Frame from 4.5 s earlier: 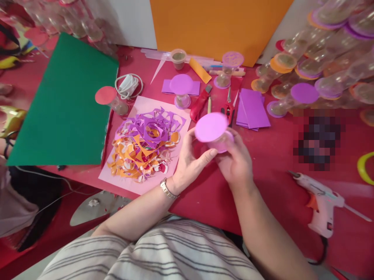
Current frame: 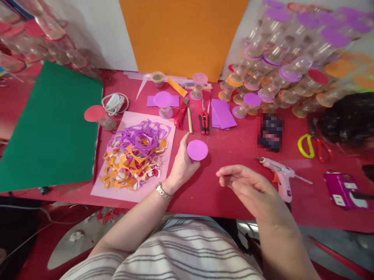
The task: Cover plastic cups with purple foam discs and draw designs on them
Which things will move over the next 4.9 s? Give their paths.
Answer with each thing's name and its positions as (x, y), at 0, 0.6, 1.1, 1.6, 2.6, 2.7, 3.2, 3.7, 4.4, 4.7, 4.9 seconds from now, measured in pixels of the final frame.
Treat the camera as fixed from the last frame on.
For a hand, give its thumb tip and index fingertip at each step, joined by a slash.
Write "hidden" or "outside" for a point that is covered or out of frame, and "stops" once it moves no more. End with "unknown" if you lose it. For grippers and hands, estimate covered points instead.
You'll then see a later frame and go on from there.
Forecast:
plastic cup hourglass with purple foam discs: (196, 152) (194, 152) (192, 149) (200, 140) (202, 145) (204, 148) (197, 149) stops
left hand: (196, 161)/(189, 134) (193, 164)/(191, 137) (194, 158)/(196, 146) (200, 153)/(184, 130) (203, 156)/(195, 138) (202, 157)/(197, 140) (194, 158)/(197, 145) (191, 162)/(196, 141) stops
right hand: (229, 182)/(222, 174) (189, 129)/(185, 127) (190, 120)/(187, 117) (207, 149)/(210, 132) (207, 152)/(211, 136) (204, 155)/(208, 137) (217, 144)/(214, 137) (216, 99)/(212, 99) (199, 87)/(200, 87) (198, 92)/(201, 89) (200, 92)/(201, 89)

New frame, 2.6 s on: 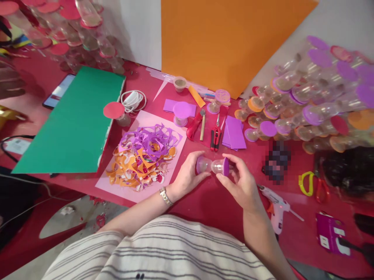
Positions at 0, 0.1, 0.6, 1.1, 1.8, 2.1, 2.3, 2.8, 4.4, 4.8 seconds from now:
plastic cup hourglass with purple foam discs: (213, 166) (214, 169) (206, 165) (206, 167) (206, 166) (207, 167) (207, 167) (210, 173) stops
blue marker pen: (212, 96) (212, 96) (212, 96) (212, 96) (212, 96) (212, 96) (214, 98) (230, 90) outside (257, 194)
left hand: (209, 173)/(205, 153) (207, 173)/(207, 156) (200, 171)/(205, 159) (196, 174)/(205, 156) (196, 174)/(204, 156) (196, 174)/(205, 158) (196, 174)/(205, 158) (201, 179)/(207, 162) (209, 204)/(201, 206) (196, 178)/(194, 172)
right hand: (216, 173)/(222, 156) (213, 175)/(220, 157) (227, 167)/(225, 158) (234, 119)/(230, 117) (218, 99)/(219, 99) (216, 103)/(219, 101) (217, 104)/(219, 101) (234, 92)/(233, 92) outside/(337, 230) (246, 184)/(243, 181)

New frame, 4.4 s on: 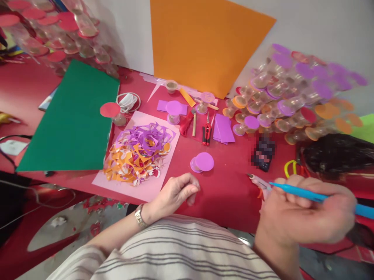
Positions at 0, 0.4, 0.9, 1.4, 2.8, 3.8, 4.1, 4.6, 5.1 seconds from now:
blue marker pen: (321, 199) (237, 170) (221, 168) (211, 167) (209, 165) (209, 166) (210, 164) (217, 164) (216, 161)
left hand: (198, 185)/(193, 192) (189, 169)/(186, 164) (203, 170)/(201, 164) (200, 170)/(197, 167) (201, 170)/(197, 167) (201, 170)/(198, 167) (201, 170)/(197, 167) (199, 171)/(196, 168) (198, 171)/(195, 166)
right hand: (331, 194)/(297, 189) (231, 168)/(229, 166) (214, 166)/(213, 164) (207, 166)/(206, 165) (206, 166)/(205, 165) (207, 167)/(206, 166) (209, 165)/(209, 164) (214, 165)/(214, 166) (214, 163)/(214, 163)

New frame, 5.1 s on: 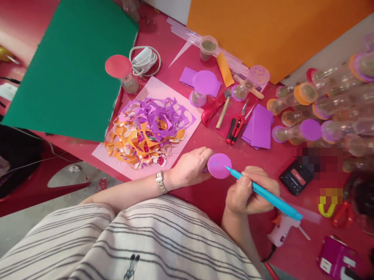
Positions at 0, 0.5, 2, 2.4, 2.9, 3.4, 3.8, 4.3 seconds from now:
blue marker pen: (264, 193) (256, 189) (259, 194) (258, 193) (252, 189) (254, 194) (255, 189) (260, 190)
right hand: (244, 177)/(243, 177) (239, 174)/(238, 173) (243, 178)/(245, 175) (238, 178)/(239, 178) (232, 174)/(235, 173) (233, 179)/(234, 179) (237, 173)/(238, 173) (240, 174)/(240, 174)

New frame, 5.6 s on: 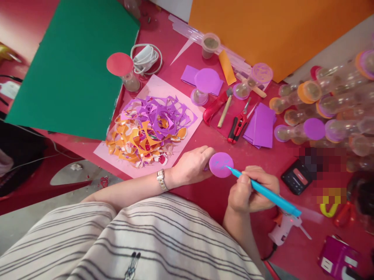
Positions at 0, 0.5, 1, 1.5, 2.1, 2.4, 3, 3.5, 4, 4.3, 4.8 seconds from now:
plastic cup hourglass with purple foam discs: (219, 164) (218, 164) (218, 165) (218, 165) (218, 164) (216, 162) (212, 158) (214, 161) (232, 165) (219, 168) (218, 167)
blue marker pen: (264, 191) (265, 193) (263, 192) (265, 195) (268, 195) (274, 190) (248, 167) (238, 164) (268, 180) (233, 187) (281, 211)
left hand: (212, 169)/(210, 163) (212, 169)/(210, 163) (211, 168)/(210, 163) (212, 169)/(210, 163) (211, 169)/(209, 164) (211, 167)/(212, 160) (214, 161)/(213, 151) (214, 162)/(217, 154) (212, 155)/(215, 150) (219, 177)/(215, 159) (215, 175)/(215, 162)
right hand: (242, 176)/(242, 177) (242, 177)/(242, 177) (241, 178)/(241, 179) (241, 178)/(242, 179) (248, 179)/(249, 180) (262, 177)/(264, 171) (238, 161)/(242, 151) (227, 158)/(235, 151) (247, 165)/(263, 162) (219, 177)/(225, 177) (251, 188)/(255, 178)

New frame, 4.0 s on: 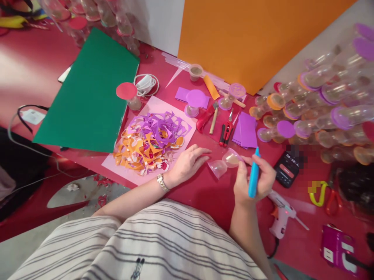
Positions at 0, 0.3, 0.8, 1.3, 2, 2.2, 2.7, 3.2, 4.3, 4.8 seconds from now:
plastic cup hourglass with purple foam discs: (225, 163) (215, 168) (214, 168) (214, 166) (214, 166) (214, 166) (214, 166) (214, 167) stops
blue marker pen: (255, 172) (227, 181) (264, 192) (242, 178) (236, 175) (235, 175) (237, 176) (239, 176) (255, 180) (244, 178)
left hand: (208, 157)/(210, 153) (216, 176)/(211, 161) (212, 176)/(211, 164) (209, 170)/(208, 163) (210, 171)/(208, 163) (210, 170)/(208, 164) (210, 171)/(207, 163) (209, 171)/(206, 164) stops
right hand: (237, 162)/(248, 158) (216, 175)/(219, 172) (241, 179)/(242, 170) (219, 169)/(222, 165) (215, 167)/(217, 165) (215, 168)/(216, 166) (217, 166)/(218, 164) (218, 167)/(218, 165) (232, 169)/(234, 169) (223, 168)/(226, 168)

